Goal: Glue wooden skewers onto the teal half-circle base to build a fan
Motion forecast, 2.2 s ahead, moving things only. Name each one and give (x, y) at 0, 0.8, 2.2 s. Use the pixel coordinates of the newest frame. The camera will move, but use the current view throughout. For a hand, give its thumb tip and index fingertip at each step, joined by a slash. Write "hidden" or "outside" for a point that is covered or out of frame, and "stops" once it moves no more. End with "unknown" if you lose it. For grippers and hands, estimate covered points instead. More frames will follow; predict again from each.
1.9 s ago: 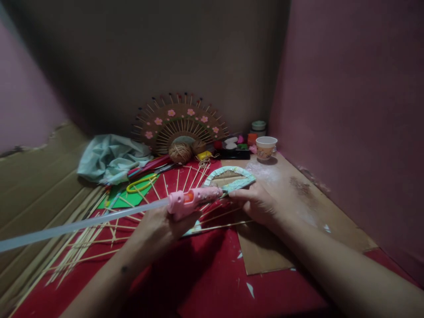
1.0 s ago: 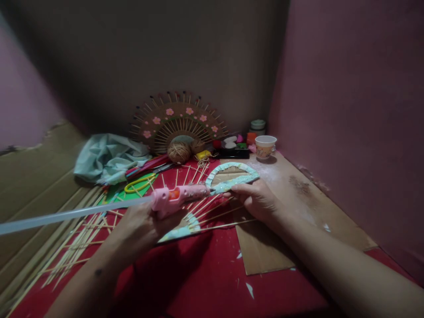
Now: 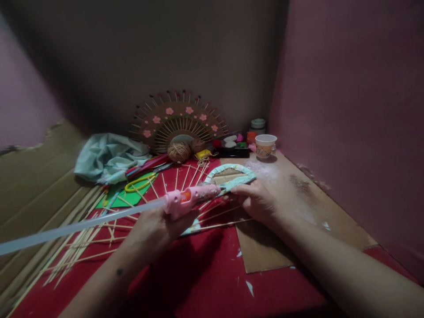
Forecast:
pink hot glue gun: (187, 200) (173, 198) (169, 197)
left hand: (201, 210)/(210, 194) (187, 209)/(191, 203) (185, 209)/(194, 191)
right hand: (230, 190)/(225, 178) (233, 188)/(226, 169) (236, 186)/(228, 171)

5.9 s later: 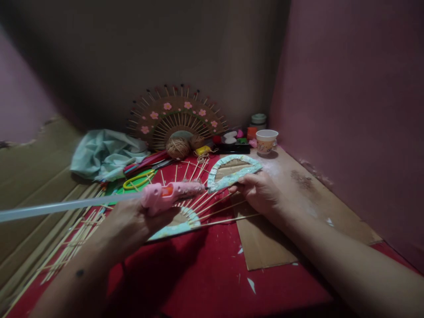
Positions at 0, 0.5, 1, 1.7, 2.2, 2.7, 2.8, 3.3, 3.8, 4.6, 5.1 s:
pink hot glue gun: (167, 194) (171, 195) (170, 195) (173, 194) (178, 195) (180, 196) (180, 197) (183, 197) (179, 197) (175, 193) (180, 195)
teal fabric-covered cardboard half-circle: (233, 171) (232, 172) (232, 171) (230, 174) (227, 178) (227, 178) stops
left hand: (186, 207)/(197, 189) (187, 207)/(196, 188) (187, 207)/(196, 189) (194, 204)/(201, 184) (200, 203)/(208, 188) unknown
right hand: (238, 181)/(232, 167) (237, 182)/(230, 169) (236, 182)/(230, 170) (234, 186)/(225, 172) (229, 189)/(219, 174) (228, 190)/(217, 175) stops

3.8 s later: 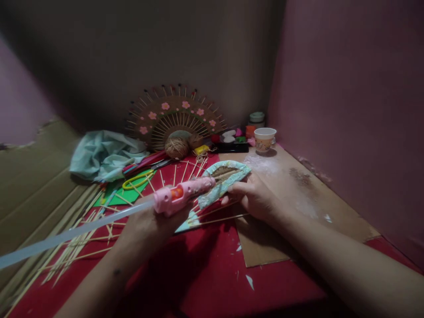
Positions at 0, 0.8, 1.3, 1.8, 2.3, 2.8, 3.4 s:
left hand: (197, 202)/(204, 183) (195, 199)/(201, 179) (198, 203)/(205, 185) (196, 200)/(204, 181) (194, 200)/(193, 188) (205, 200)/(210, 186) (200, 201)/(203, 186)

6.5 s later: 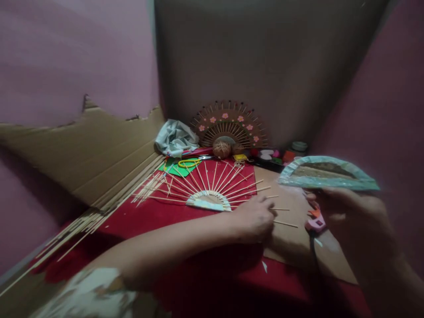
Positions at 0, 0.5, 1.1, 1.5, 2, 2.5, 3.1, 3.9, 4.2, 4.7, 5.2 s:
teal fabric-covered cardboard half-circle: (327, 174) (229, 181) (219, 187) (214, 183) (211, 187) (208, 195) (209, 197) stops
left hand: (273, 230)/(270, 226) (217, 191)/(207, 192) (216, 206)/(218, 181) (215, 199)/(220, 175) (199, 199)/(216, 177) (197, 205)/(212, 184) (198, 206)/(213, 187) (186, 202)/(195, 193) (186, 204)/(186, 200) (186, 204)/(187, 204) (184, 206)/(186, 204)
right hand: (320, 183)/(319, 186) (237, 186)/(234, 169) (222, 192)/(217, 179) (216, 189)/(213, 180) (215, 198)/(217, 178) (210, 207)/(215, 188) (208, 209)/(215, 190) (226, 210)/(222, 190) stops

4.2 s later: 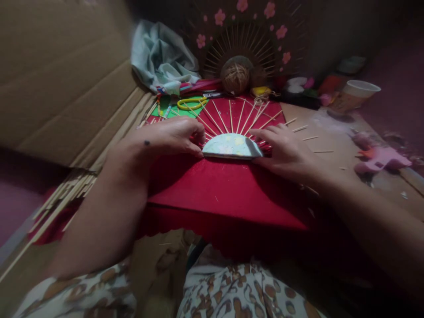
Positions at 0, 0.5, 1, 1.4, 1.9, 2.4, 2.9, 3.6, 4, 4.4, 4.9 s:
left hand: (202, 154)/(201, 149) (202, 154)/(203, 153) (201, 157)/(201, 153) (211, 155)/(211, 143) (209, 155)/(212, 145) (210, 154)/(210, 148) (220, 156)/(215, 145) (224, 157)/(227, 136) (222, 156)/(230, 133) (224, 156)/(233, 123) (223, 155)/(231, 128)
right hand: (254, 156)/(246, 137) (253, 155)/(246, 134) (260, 153)/(252, 135) (264, 151)/(258, 149) (263, 154)/(258, 154) (265, 155)/(260, 158) (248, 156)/(253, 150) (249, 158)/(246, 138) (247, 156)/(240, 141) (247, 154)/(241, 139) (248, 153)/(243, 137)

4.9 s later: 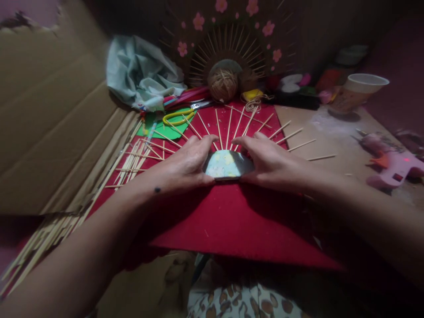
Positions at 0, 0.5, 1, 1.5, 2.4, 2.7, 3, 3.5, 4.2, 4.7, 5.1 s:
left hand: (213, 178)/(220, 146) (213, 185)/(217, 143) (206, 180)/(215, 158) (200, 180)/(215, 156) (198, 179)/(209, 160) (192, 173)/(195, 168) (195, 181)/(199, 170) (193, 178)/(196, 180) (193, 182)/(199, 183) (209, 181)/(219, 153) (213, 177)/(223, 145)
right hand: (241, 173)/(234, 154) (248, 168)/(237, 151) (254, 169)/(246, 167) (259, 172)/(248, 166) (264, 173)/(252, 170) (254, 173)/(249, 167) (250, 174)/(244, 166) (250, 174)/(245, 169) (250, 173)/(246, 171) (237, 174)/(231, 162) (236, 174)/(220, 155)

